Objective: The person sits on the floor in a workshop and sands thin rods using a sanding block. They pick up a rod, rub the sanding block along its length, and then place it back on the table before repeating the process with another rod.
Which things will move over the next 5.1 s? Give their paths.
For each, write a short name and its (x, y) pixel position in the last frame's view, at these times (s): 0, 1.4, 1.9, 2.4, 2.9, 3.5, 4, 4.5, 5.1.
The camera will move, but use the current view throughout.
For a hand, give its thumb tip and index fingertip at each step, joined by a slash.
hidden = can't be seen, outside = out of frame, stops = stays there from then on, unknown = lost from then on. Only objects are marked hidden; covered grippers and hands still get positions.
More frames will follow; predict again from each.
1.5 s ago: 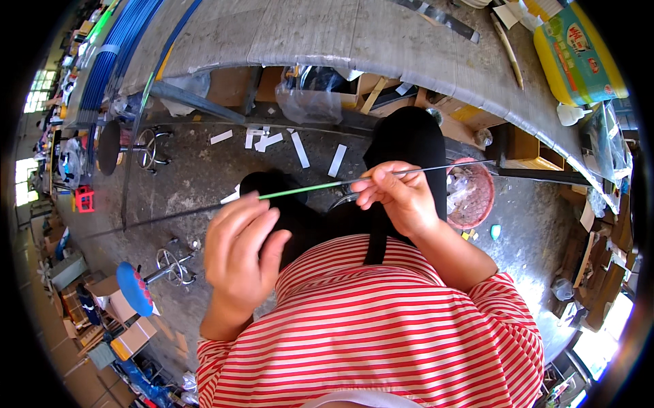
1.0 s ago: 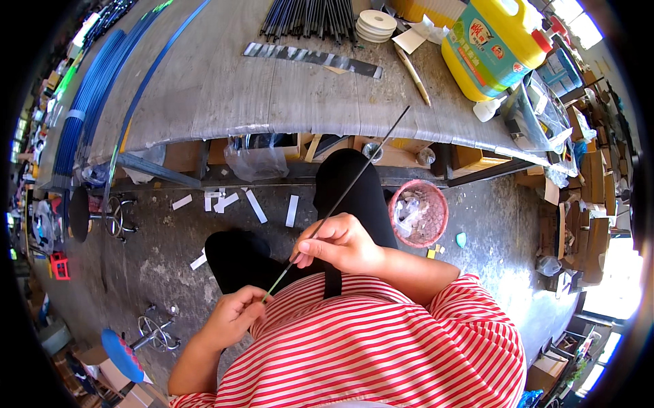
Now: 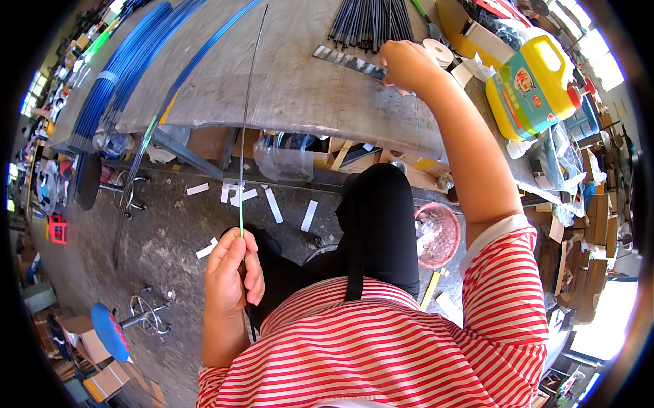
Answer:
thin black rod with green section: (241, 214) (287, 231) (298, 228) (301, 238) (301, 236) (301, 239) stops
yellow-backed sandpaper strip: (368, 68) (305, 148) (300, 184) (297, 180) (293, 193) (297, 182) (295, 190) (291, 200) (292, 189)
left hand: (233, 235)/(249, 248) (280, 252)/(285, 218) (291, 258)/(294, 223) (295, 262)/(297, 228) (297, 264)/(297, 231) (298, 263)/(295, 230) (297, 264)/(293, 231) (293, 265)/(293, 232) (289, 265)/(295, 231)
right hand: (388, 79)/(388, 64) (336, 169)/(333, 166) (311, 195)/(326, 191) (306, 194)/(330, 187) (305, 198)/(329, 191) (307, 196)/(332, 191) (305, 199)/(329, 194) (304, 205)/(330, 199) (306, 200)/(333, 194)

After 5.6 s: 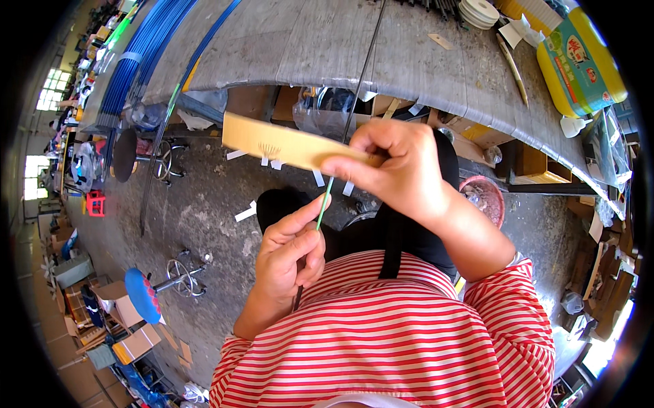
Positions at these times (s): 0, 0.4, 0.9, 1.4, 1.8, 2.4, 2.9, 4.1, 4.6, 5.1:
yellow-backed sandpaper strip: (304, 149) (308, 130) (310, 128) (306, 138) (302, 150) (302, 154) (301, 146) (301, 146) (298, 155) (296, 121)

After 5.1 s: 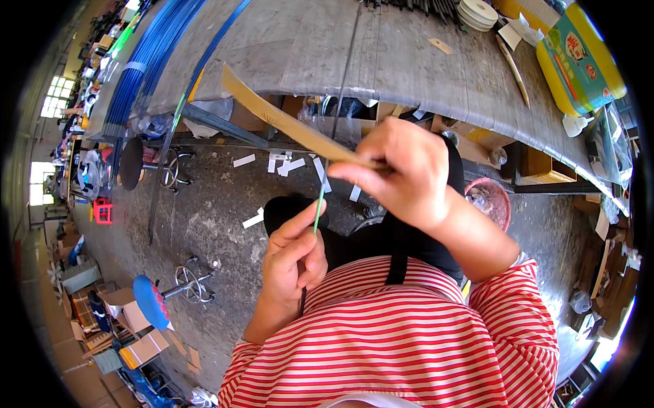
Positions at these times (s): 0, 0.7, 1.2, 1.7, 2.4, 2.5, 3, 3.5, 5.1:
thin black rod with green section: (319, 211) (318, 194) (320, 206) (323, 210) (325, 211) (324, 210) (325, 211) hidden (324, 211)
yellow-backed sandpaper strip: (300, 133) (325, 213) (300, 94) (267, 165) (276, 146) (270, 164) (275, 154) (278, 144) (273, 159)
right hand: (342, 175)/(363, 162) (376, 169)/(367, 154) (358, 131)/(354, 123) (321, 168)/(325, 149) (324, 160)/(326, 139) (324, 161)/(325, 140) (323, 172)/(322, 150) (328, 164)/(327, 141) (327, 169)/(327, 148)

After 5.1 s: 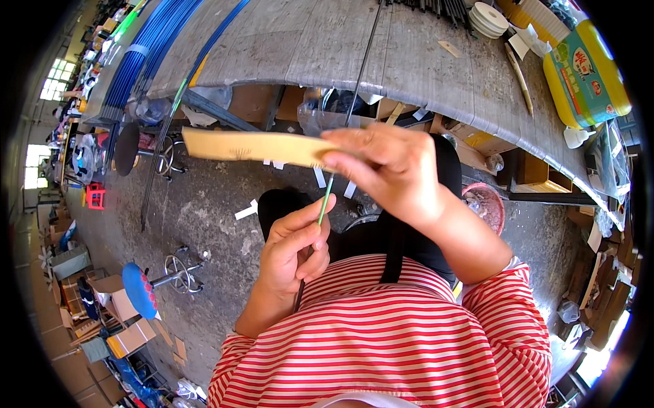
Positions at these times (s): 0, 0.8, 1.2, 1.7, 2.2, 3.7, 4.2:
yellow-backed sandpaper strip: (278, 147) (281, 131) (298, 112) (281, 134) (279, 148) (285, 135) (283, 132)
right hand: (332, 160)/(334, 139) (342, 151)/(345, 133) (355, 140)/(358, 117) (334, 159)/(339, 137) stops

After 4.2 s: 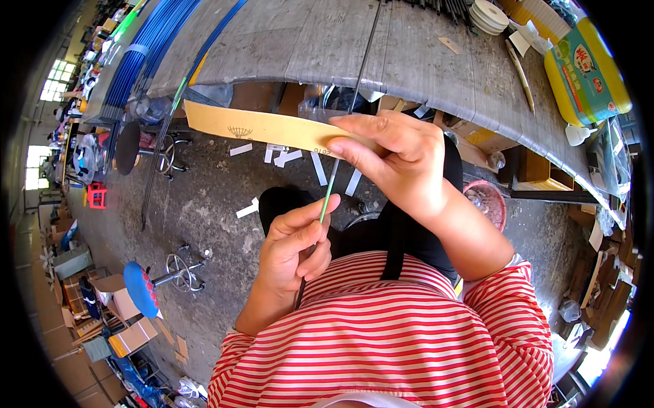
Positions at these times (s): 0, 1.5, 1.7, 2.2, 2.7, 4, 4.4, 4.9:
yellow-backed sandpaper strip: (282, 130) (275, 162) (281, 142) (294, 96) (307, 104) (276, 158) (278, 147) (275, 158)
right hand: (332, 157)/(334, 135) (328, 168)/(331, 147) (331, 160)/(334, 139) (356, 130)/(364, 107) (361, 139)/(367, 119) (329, 169)/(332, 148) (328, 163)/(333, 142) (329, 164)/(333, 142)

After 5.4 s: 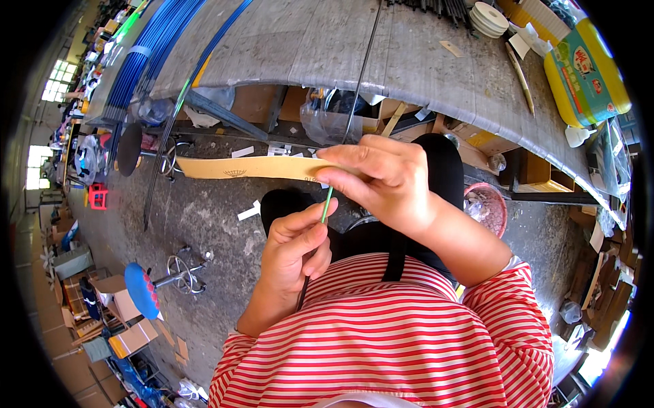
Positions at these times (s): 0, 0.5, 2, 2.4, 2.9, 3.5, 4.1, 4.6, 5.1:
thin black rod with green section: (326, 207) (326, 206) (327, 206) (326, 205) (326, 208) (300, 187) (298, 182) (320, 190) (331, 193)
yellow-backed sandpaper strip: (274, 167) (275, 166) (283, 144) (278, 162) (276, 164) (485, 55) (489, 66) stops
small white wiping cloth: (536, 42) (536, 42) (536, 42) (536, 42) (536, 42) (536, 42) (530, 19) (293, 159) (331, 115)
left hand: (321, 229)/(332, 198) (317, 230)/(332, 201) (326, 232)/(328, 200) (329, 234)/(328, 201) (331, 234)/(326, 199) (301, 212)/(300, 182) (300, 208)/(300, 177) (323, 200)/(324, 186) (327, 220)/(325, 218)
right hand: (328, 170)/(333, 149) (327, 172)/(332, 150) (332, 165)/(337, 143) (332, 165)/(337, 144) (328, 169)/(332, 151) (509, 64)/(511, 62) (532, 27)/(534, 27) (350, 186)/(337, 168) (374, 120)/(356, 110)

